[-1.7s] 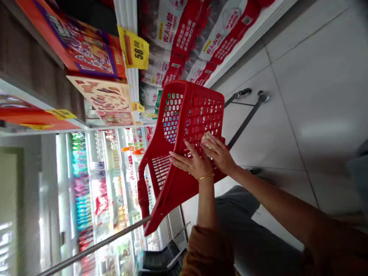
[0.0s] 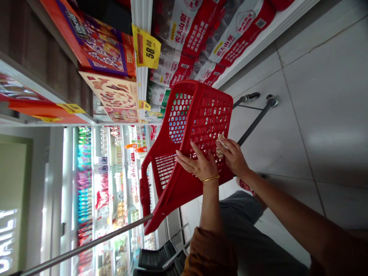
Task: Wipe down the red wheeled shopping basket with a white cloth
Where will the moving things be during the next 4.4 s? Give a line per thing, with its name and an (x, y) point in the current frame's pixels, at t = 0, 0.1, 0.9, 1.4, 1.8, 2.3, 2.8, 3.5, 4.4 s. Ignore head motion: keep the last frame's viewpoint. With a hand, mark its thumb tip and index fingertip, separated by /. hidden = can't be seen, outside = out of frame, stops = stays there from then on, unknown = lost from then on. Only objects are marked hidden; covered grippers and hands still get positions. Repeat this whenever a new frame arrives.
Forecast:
white cloth: (221, 145) (222, 145) (207, 142) (212, 141) (209, 137) (208, 134) (217, 140) (202, 136) (195, 132)
left hand: (207, 150)/(191, 143) (208, 150)/(190, 143) (207, 148)/(190, 145) (209, 147)/(196, 142) (207, 146)/(198, 139) (208, 147)/(201, 138) (206, 149)/(198, 140) (208, 151)/(199, 144) (213, 150)/(203, 142)
right hand: (224, 151)/(218, 143) (225, 151)/(219, 143) (210, 150)/(202, 140) (216, 148)/(208, 138) (210, 149)/(203, 139) (211, 146)/(203, 136) (220, 146)/(212, 139) (204, 150)/(195, 142) (200, 148)/(188, 140)

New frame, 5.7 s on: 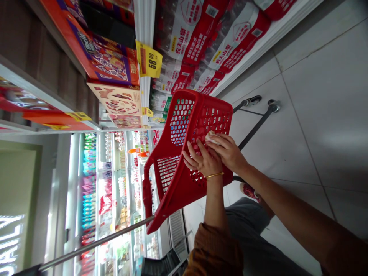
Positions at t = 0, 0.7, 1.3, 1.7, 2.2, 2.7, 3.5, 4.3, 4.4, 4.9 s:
white cloth: (210, 140) (205, 137) (223, 137) (212, 135) (227, 142) (222, 135) (230, 140) (211, 125) (214, 126) (230, 129)
left hand: (209, 146)/(198, 140) (210, 148)/(205, 139) (210, 146)/(200, 142) (208, 144)/(200, 142) (209, 142)/(200, 142) (210, 140)/(201, 142) (208, 141)/(201, 141) (211, 138)/(203, 134) (209, 138)/(203, 134) (208, 139)/(203, 134)
right hand: (213, 150)/(205, 141) (208, 146)/(199, 137) (226, 142)/(216, 135) (215, 143)/(206, 136) (229, 149)/(222, 142) (224, 143)/(217, 135) (233, 146)/(225, 138) (213, 136)/(204, 126) (216, 136)/(207, 127) (234, 135)/(224, 127)

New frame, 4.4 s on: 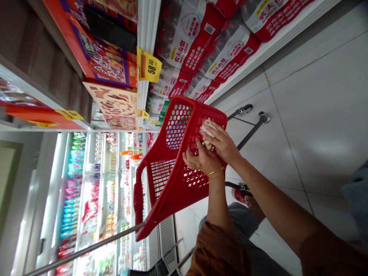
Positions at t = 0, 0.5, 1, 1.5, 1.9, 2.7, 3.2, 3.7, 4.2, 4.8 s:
white cloth: (208, 133) (223, 136) (200, 125) (207, 131) (208, 126) (218, 129) (216, 122) (222, 131) (217, 128) (216, 128)
left hand: (203, 144)/(197, 140) (202, 144)/(197, 140) (204, 143)/(200, 143) (201, 147)/(198, 141) (203, 147)/(199, 141) (203, 144)/(199, 142) (204, 134)/(201, 130) (203, 137)/(203, 131) stops
right hand: (209, 142)/(201, 133) (226, 141)/(217, 134) (198, 142)/(192, 129) (209, 142)/(202, 135) (209, 138)/(203, 127) (218, 139)/(213, 130) (215, 134)/(210, 122) (221, 140)/(217, 130) (217, 139)/(213, 127) (217, 138)/(211, 128)

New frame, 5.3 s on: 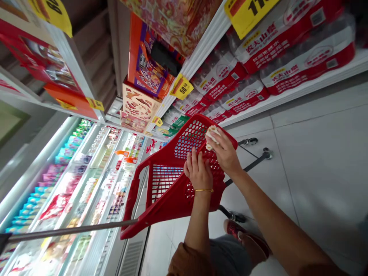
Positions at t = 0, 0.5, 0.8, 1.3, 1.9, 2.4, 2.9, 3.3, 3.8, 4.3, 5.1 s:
red wheeled shopping basket: (180, 170) (172, 177) (170, 179) (166, 187) (165, 188) (167, 188) (166, 189) (167, 189) (165, 187) (166, 187) (163, 189)
white cloth: (212, 137) (206, 139) (199, 147) (202, 154) (196, 162) (187, 173) (198, 161) (187, 176) (186, 177) (181, 181) (196, 168)
left hand: (205, 161)/(202, 153) (199, 166)/(196, 155) (199, 168)/(197, 155) (183, 178)/(180, 169) (182, 184)/(183, 174) (184, 185)/(185, 173) (182, 189)/(182, 176) (183, 189)/(181, 177) (181, 187)/(178, 180) stops
right hand: (213, 147)/(205, 137) (205, 140)/(200, 140) (200, 149)/(194, 150) (204, 155)/(197, 155) (196, 165)/(192, 164) (190, 175)/(181, 170) (199, 162)/(193, 158) (189, 176)/(182, 174) (190, 177)/(183, 176) (185, 183)/(176, 180) (198, 168)/(190, 167)

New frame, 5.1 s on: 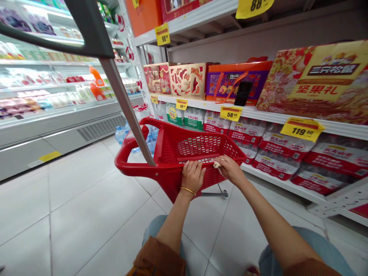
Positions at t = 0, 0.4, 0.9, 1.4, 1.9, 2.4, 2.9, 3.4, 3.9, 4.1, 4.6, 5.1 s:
white cloth: (217, 164) (225, 164) (221, 172) (221, 175) (229, 175) (242, 175) (224, 175) (234, 175) (243, 159) (241, 161) (226, 168) (220, 175)
left hand: (204, 168)/(203, 163) (202, 170)/(203, 164) (194, 169)/(194, 167) (216, 177)/(219, 167) (220, 177)/(220, 171) (219, 177)/(221, 171) (217, 176)/(219, 171) (214, 175)/(217, 172) (214, 176)/(217, 172) stops
right hand: (218, 165)/(212, 160) (227, 164)/(221, 160) (223, 174)/(218, 167) (222, 177)/(216, 170) (232, 177)/(224, 170) (243, 175)/(236, 171) (227, 177)/(221, 169) (234, 175)/(229, 173) (239, 164)/(235, 157) (235, 165)/(234, 160) (223, 180)/(221, 172) (216, 189)/(213, 173)

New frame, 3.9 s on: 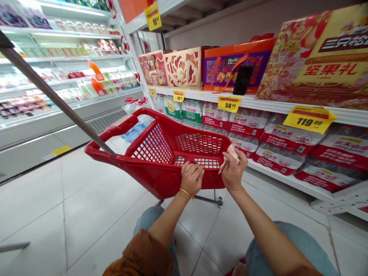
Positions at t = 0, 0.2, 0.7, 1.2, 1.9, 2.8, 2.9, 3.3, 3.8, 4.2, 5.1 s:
red wheeled shopping basket: (170, 155) (170, 155) (169, 155) (169, 155) (168, 155) (170, 153) (170, 153) (173, 153) (178, 152) (181, 150) (182, 151)
white cloth: (231, 154) (230, 156) (215, 163) (207, 170) (220, 167) (219, 173) (222, 174) (221, 182) (217, 185) (218, 184) (231, 189)
left hand: (202, 171)/(205, 167) (202, 171)/(205, 168) (201, 171)/(205, 169) (200, 171)/(203, 169) (199, 171)/(203, 169) (198, 171)/(201, 170) (198, 172)/(201, 171) (194, 173)/(197, 174) (197, 173)/(198, 170) (214, 184)/(218, 174) (220, 185)/(217, 179)
right hand: (227, 159)/(223, 152) (223, 160)/(220, 155) (211, 175)/(209, 167) (204, 184)/(200, 168) (220, 177)/(215, 169) (218, 177)/(214, 171) (220, 178)/(217, 171) (220, 185)/(216, 177) (217, 187)/(212, 180) (218, 189)/(212, 181) (231, 191)/(223, 183)

